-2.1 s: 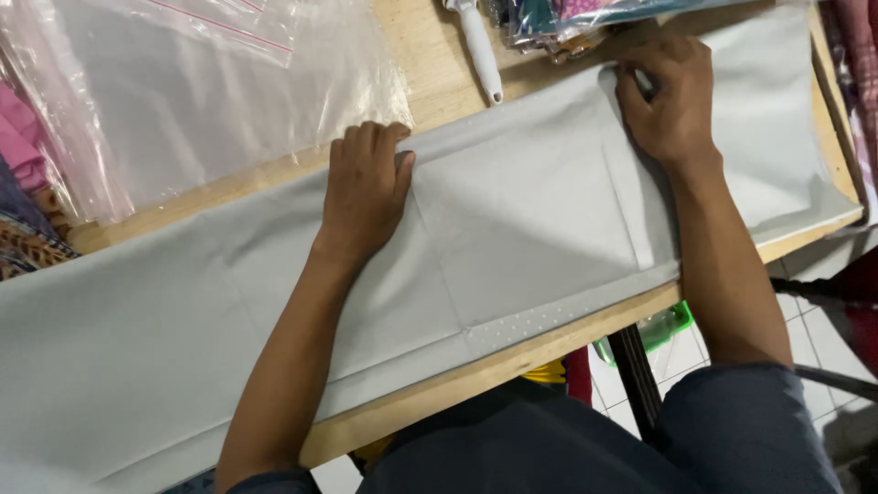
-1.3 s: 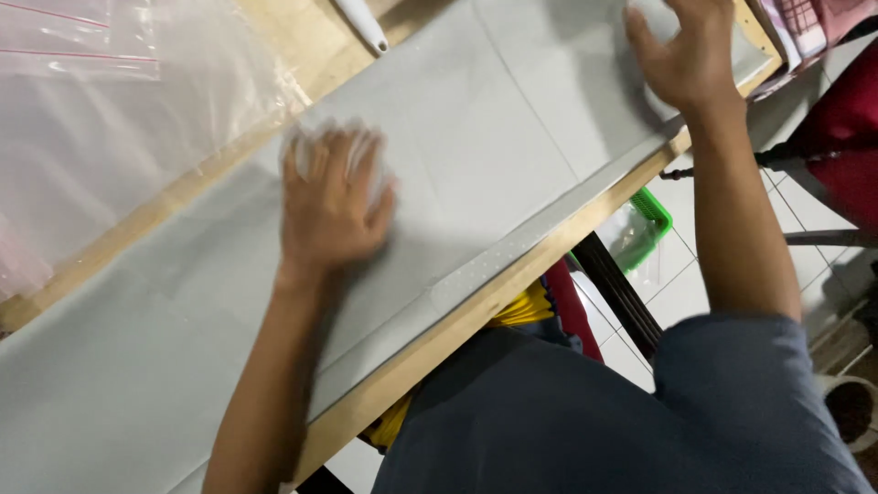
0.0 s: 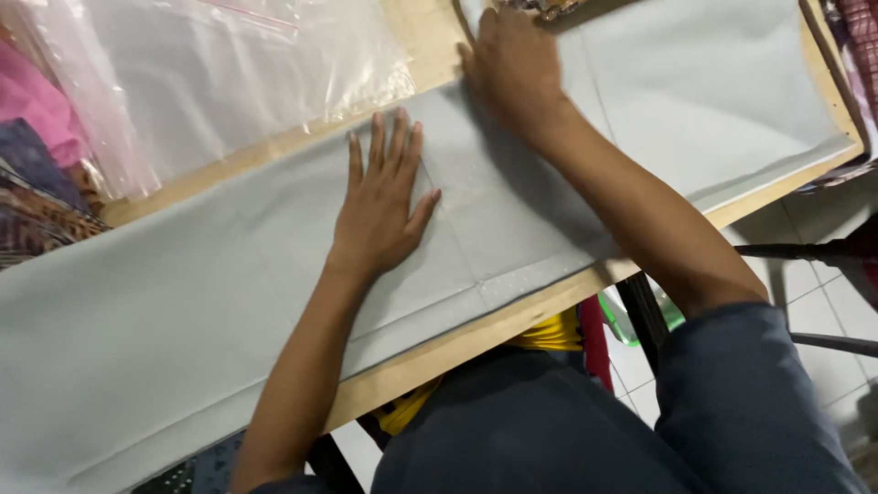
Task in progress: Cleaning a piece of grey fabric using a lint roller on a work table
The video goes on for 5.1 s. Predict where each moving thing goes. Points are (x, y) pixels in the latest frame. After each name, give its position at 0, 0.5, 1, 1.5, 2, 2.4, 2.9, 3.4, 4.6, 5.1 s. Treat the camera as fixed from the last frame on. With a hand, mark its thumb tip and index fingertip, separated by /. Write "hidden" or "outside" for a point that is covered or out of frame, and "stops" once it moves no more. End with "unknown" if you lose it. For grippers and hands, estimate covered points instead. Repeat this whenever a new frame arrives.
lint roller with white handle: (472, 14) (423, 73) (668, 51) (761, 7) outside (698, 109) (636, 173) (644, 201) (803, 174) (802, 172)
right hand: (464, 46)/(492, 30) (501, 119)/(507, 95) (698, 105)/(715, 86) (770, 55)/(792, 72) (820, 33)/(839, 70) (740, 129)/(765, 153) (686, 213)/(690, 194) (713, 253)/(694, 235) (797, 230)/(817, 262) (794, 234)/(811, 270)

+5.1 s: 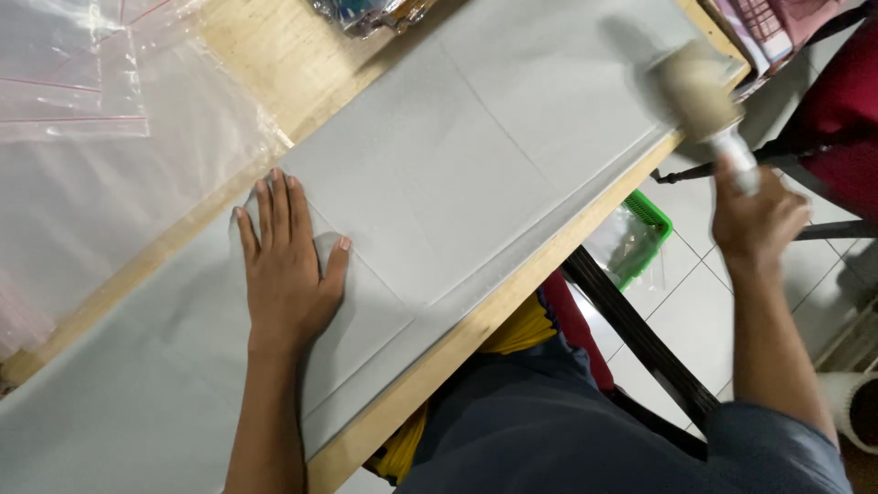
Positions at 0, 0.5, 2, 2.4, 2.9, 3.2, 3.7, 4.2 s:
lint roller with white handle: (705, 107) (718, 62) (344, 116) (350, 133) (359, 121) (360, 128) (375, 153) (366, 137)
left hand: (339, 239)/(290, 181) (330, 246)/(279, 183) (281, 239)/(200, 191) (284, 238)/(203, 191) (279, 240)/(203, 193) (280, 239)/(204, 192) (278, 239)/(205, 191) (285, 247)/(273, 250)
right hand: (715, 170)/(741, 198) (720, 123)/(753, 162) (395, 97)/(431, 134) (394, 97)/(435, 141) (415, 76)/(444, 126) (419, 83)/(446, 130) (422, 96)/(452, 138) (418, 90)/(447, 135)

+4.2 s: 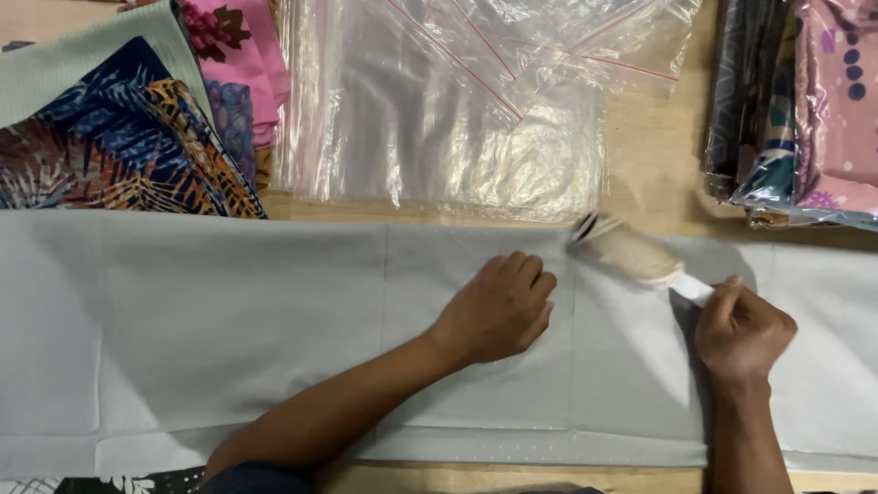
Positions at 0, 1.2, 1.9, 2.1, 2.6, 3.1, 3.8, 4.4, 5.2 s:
lint roller with white handle: (645, 261) (646, 258) (658, 251) (655, 251) (659, 251) (641, 258) (642, 262) (639, 280) (641, 263)
left hand: (549, 304)/(539, 297) (551, 309)/(535, 286) stops
right hand: (739, 279)/(723, 325) (740, 278)/(723, 318) (746, 279)/(737, 331) (749, 274)/(735, 327) (749, 283)/(725, 317) (742, 276)/(723, 316) (738, 278)/(719, 317) (741, 281)/(724, 324) (746, 281)/(716, 309)

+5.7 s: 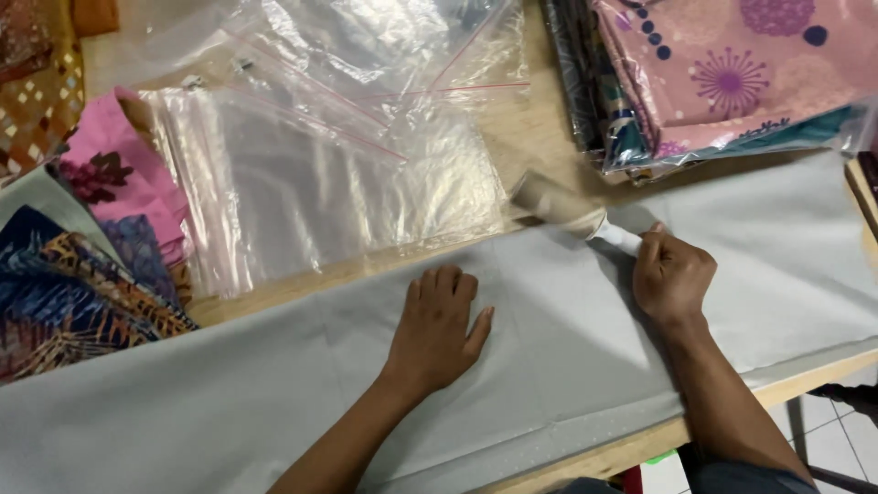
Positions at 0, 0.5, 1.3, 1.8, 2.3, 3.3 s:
lint roller with white handle: (573, 214) (572, 223) (845, 198) (777, 228) (812, 217) (814, 212)
left hand: (490, 310)/(468, 302) (492, 310)/(470, 300) (493, 320)/(478, 276) (499, 314)/(483, 273) stops
right hand: (657, 230)/(647, 269) (664, 225)/(655, 268) outside/(872, 277) outside/(848, 282) outside/(865, 287) outside/(877, 300)

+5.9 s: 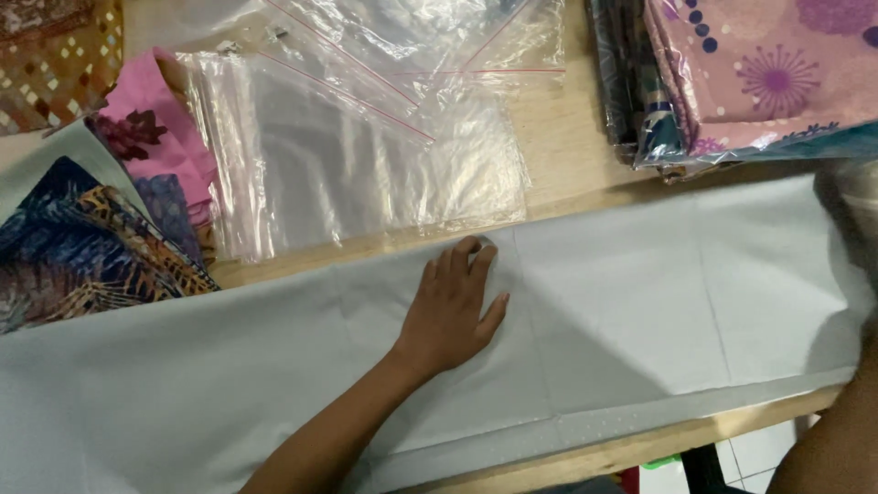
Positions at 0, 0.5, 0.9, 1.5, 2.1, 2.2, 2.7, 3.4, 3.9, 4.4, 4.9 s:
lint roller with white handle: hidden hidden (864, 208) outside outside outside outside (785, 385) (680, 319) (629, 269) (584, 271)
left hand: (506, 293)/(492, 253) (507, 294)/(493, 252) (506, 296)/(494, 252) (513, 300)/(504, 253) (517, 302)/(510, 257) (515, 301)/(505, 253) (523, 311)/(515, 258) (519, 311)/(511, 258) (513, 307)/(503, 253) (503, 308)/(494, 253) (501, 308)/(485, 247)

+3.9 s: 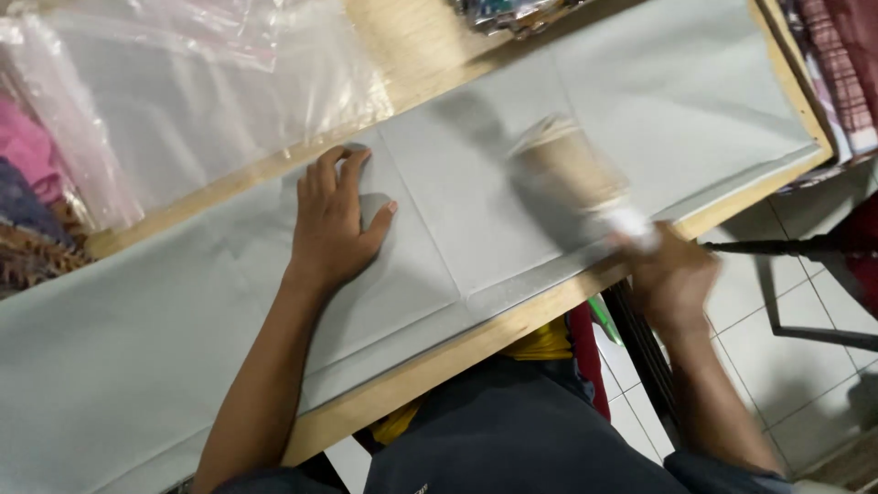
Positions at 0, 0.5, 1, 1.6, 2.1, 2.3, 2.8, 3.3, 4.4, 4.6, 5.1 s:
lint roller with white handle: (583, 185) (520, 148) (472, 160) (418, 190) (495, 336) (469, 268) (492, 289) (508, 314) (506, 289) (508, 312) (505, 296)
left hand: (391, 207)/(367, 156) (385, 211)/(358, 158) (383, 211)/(350, 155) (323, 188)/(342, 159) (359, 199)/(355, 167) (354, 200)/(352, 168) stops
right hand: (627, 233)/(640, 249) (553, 209)/(579, 217) (505, 209)/(536, 223) (481, 142)/(521, 185) (525, 264)/(540, 280) (531, 223)/(553, 256) (545, 229)/(548, 244) (547, 234)/(548, 256) (559, 220)/(572, 251) (553, 232)/(563, 255) (557, 221)/(570, 250)

